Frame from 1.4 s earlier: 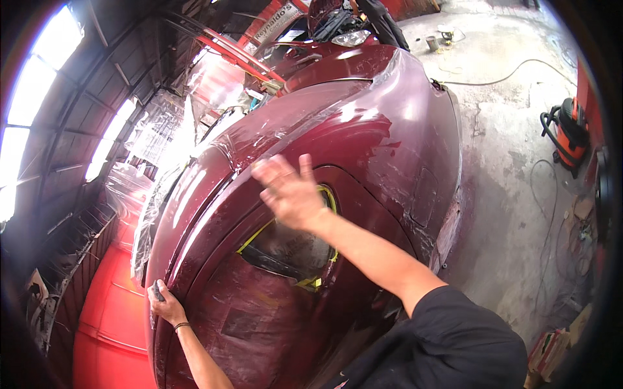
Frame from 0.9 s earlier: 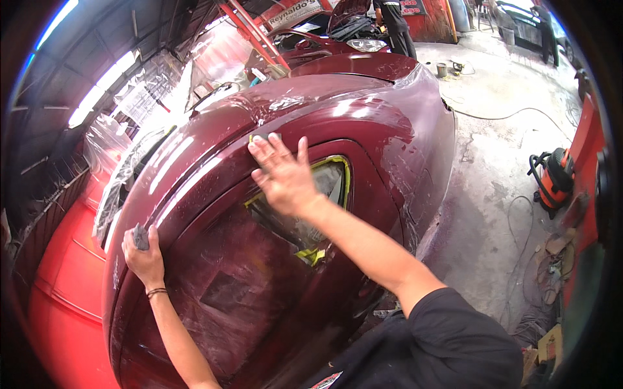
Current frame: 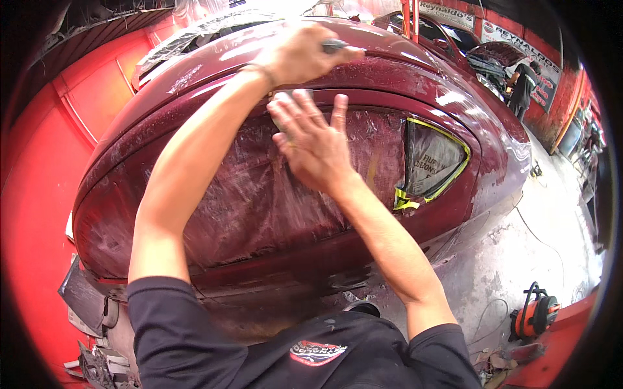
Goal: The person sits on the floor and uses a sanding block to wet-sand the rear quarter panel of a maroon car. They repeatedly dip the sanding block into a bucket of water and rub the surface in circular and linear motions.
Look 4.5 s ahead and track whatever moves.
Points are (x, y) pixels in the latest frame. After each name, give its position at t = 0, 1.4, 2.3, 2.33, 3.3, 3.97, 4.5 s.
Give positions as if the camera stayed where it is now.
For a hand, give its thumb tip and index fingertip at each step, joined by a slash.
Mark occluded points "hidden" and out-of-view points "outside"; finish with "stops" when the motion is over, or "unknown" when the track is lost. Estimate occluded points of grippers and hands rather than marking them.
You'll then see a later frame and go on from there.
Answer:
grey wet rag: (334, 47) (116, 133) (263, 53) (287, 50) (323, 45) (329, 45) (330, 44)
green-grey sanding block: (277, 109) (255, 100) (461, 139) (466, 146) (468, 149) (454, 210) (454, 195)
left hand: (349, 54)/(324, 50) (124, 120)/(123, 123) (279, 46)/(269, 45) (301, 44)/(289, 42) (340, 40)/(324, 39) (345, 41)/(329, 40) (348, 40)/(328, 38)
right hand: (294, 134)/(292, 101) (251, 139)/(244, 108) (450, 144)/(461, 127) (455, 148)/(466, 131) (457, 164)/(469, 144) (441, 220)/(453, 200) (442, 206)/(455, 186)

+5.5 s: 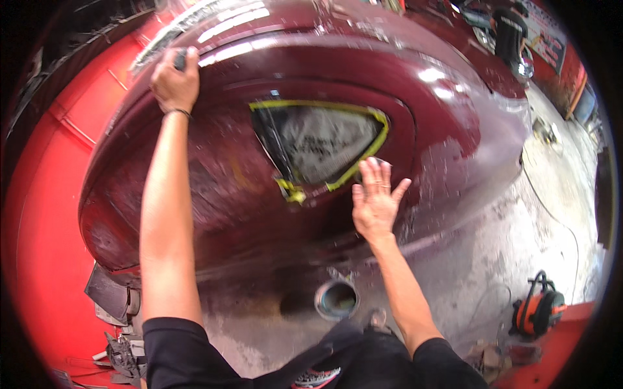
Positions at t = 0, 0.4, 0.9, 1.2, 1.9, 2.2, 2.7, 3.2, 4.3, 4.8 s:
grey wet rag: (180, 60) (181, 64) (184, 61) (182, 61) (178, 50) (269, 189) (327, 277) (344, 300) (361, 234) (327, 155)
green-grey sanding block: (368, 171) (401, 142) (395, 152) (368, 182) (402, 176) (379, 252) (385, 322) (370, 335) hidden hidden
left hand: (193, 48)/(181, 52) (194, 50)/(184, 54) (195, 49)/(185, 54) (194, 49)/(185, 54) (188, 41)/(180, 42) (287, 180)/(283, 165) (371, 319)/(372, 312) (369, 335)/(366, 333) (338, 239)/(315, 241) (339, 187)/(313, 200)
right hand: (354, 191)/(360, 168) (394, 171)/(383, 147) (381, 180)/(379, 152) (354, 203)/(363, 177) (388, 189)/(396, 166) (390, 248)/(382, 241) (383, 304)/(379, 314) (344, 303)/(341, 295) (354, 238)/(339, 229) (335, 175)/(324, 165)

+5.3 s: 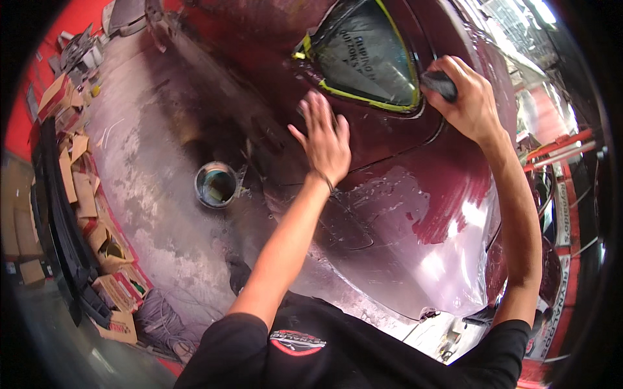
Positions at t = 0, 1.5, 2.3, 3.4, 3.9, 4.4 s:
grey wet rag: (439, 85) (474, 122) (475, 118) (484, 122) (471, 120) (418, 104)
green-grey sanding block: hidden (426, 128) (436, 107) (308, 86) (280, 97) (268, 110)
left hand: (345, 123)/(324, 99) (436, 158)/(439, 118) (458, 133)/(444, 87) (326, 88)/(301, 73) (303, 98)/(277, 87) (291, 107)/(267, 100)
right hand: (430, 95)/(433, 71) (465, 127)/(470, 105) (469, 121)/(472, 101) (476, 124)/(480, 102) (470, 122)/(459, 101) (420, 108)/(408, 89)

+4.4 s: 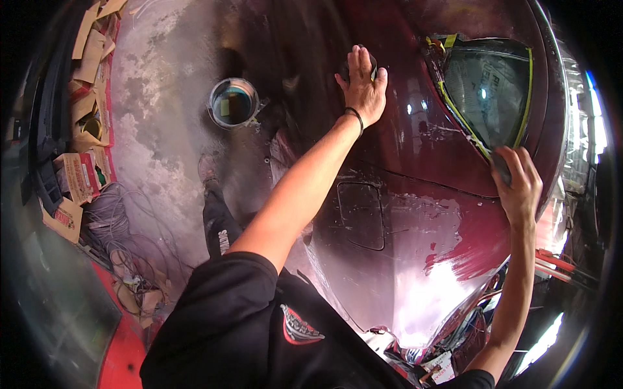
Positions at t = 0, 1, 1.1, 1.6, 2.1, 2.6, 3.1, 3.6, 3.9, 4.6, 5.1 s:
grey wet rag: (500, 167) (536, 196) (537, 200) (536, 200) (536, 199) (538, 202) (538, 200) (538, 201) (538, 202) (534, 204) (532, 205)
green-grey sanding block: (362, 68) (378, 107) (387, 132) (389, 173) (380, 147) (405, 169) (432, 178) (440, 182) (376, 144) (425, 151) (407, 71)
left hand: (390, 82)/(365, 58) (398, 120)/(377, 88) (404, 141)/(385, 107) (405, 187)/(392, 151) (373, 173)/(395, 149) (390, 190)/(422, 179) (419, 202)/(451, 191) (428, 209)/(458, 194) (366, 167)/(393, 147) (434, 176)/(441, 142) (432, 81)/(411, 55)
right hand: (497, 171)/(502, 151) (535, 191)/(542, 178) (534, 193)/(542, 180) (533, 194)/(541, 181) (533, 193)/(542, 181) (534, 195)/(542, 183) (534, 192)/(542, 179) (534, 195)/(542, 182) (534, 195)/(542, 182) (531, 199)/(540, 185) (530, 199)/(539, 185)

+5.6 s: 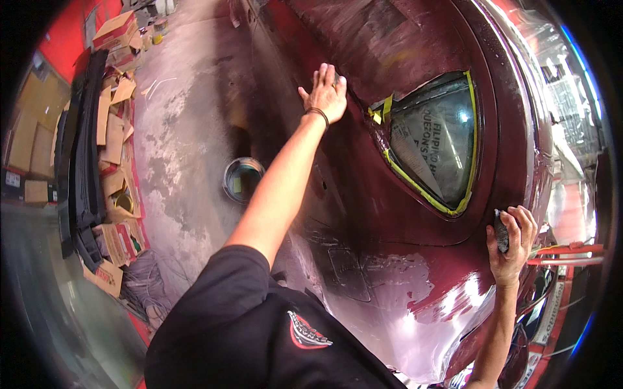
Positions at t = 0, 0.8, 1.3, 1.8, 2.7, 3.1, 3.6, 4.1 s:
grey wet rag: (502, 231) (375, 78) (390, 82) (516, 146) (526, 147) (529, 155) (533, 156) (542, 162)
green-grey sanding block: (333, 82) (350, 116) hidden hidden (313, 72) (316, 76) (297, 76) (288, 75)
left hand: (344, 80)/(330, 67) (369, 135)/(361, 108) (350, 98)/(342, 75) (343, 81)/(332, 66) (323, 70)/(310, 55) (329, 87)/(320, 67) (311, 81)/(300, 67) (298, 75)/(287, 69)
right hand: (497, 228)/(507, 212) (350, 70)/(364, 88) (368, 75)/(385, 88) (508, 144)/(515, 124) (520, 138)/(524, 122) (522, 145)/(527, 129) (526, 149)/(530, 132) (534, 154)/(539, 139)

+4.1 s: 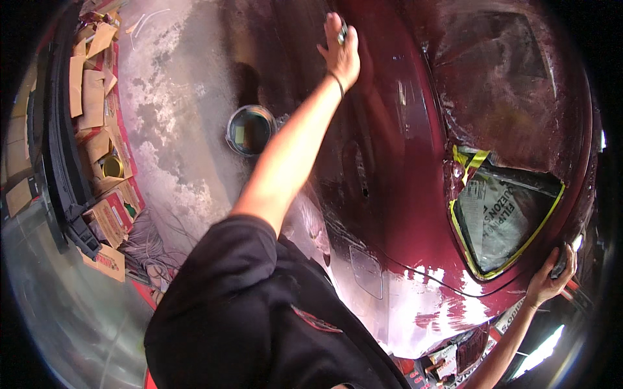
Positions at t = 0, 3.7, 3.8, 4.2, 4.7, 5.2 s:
grey wet rag: (559, 265) hidden (574, 224) (571, 223) (569, 225) (569, 231)
green-grey sanding block: (341, 34) hidden (359, 189) (362, 189) (366, 189) (359, 190)
left hand: (358, 41)/(339, 23) (358, 185)/(351, 164) (364, 196)/(362, 179) (363, 196)/(359, 173) (374, 196)/(365, 168) (367, 193)/(360, 165)

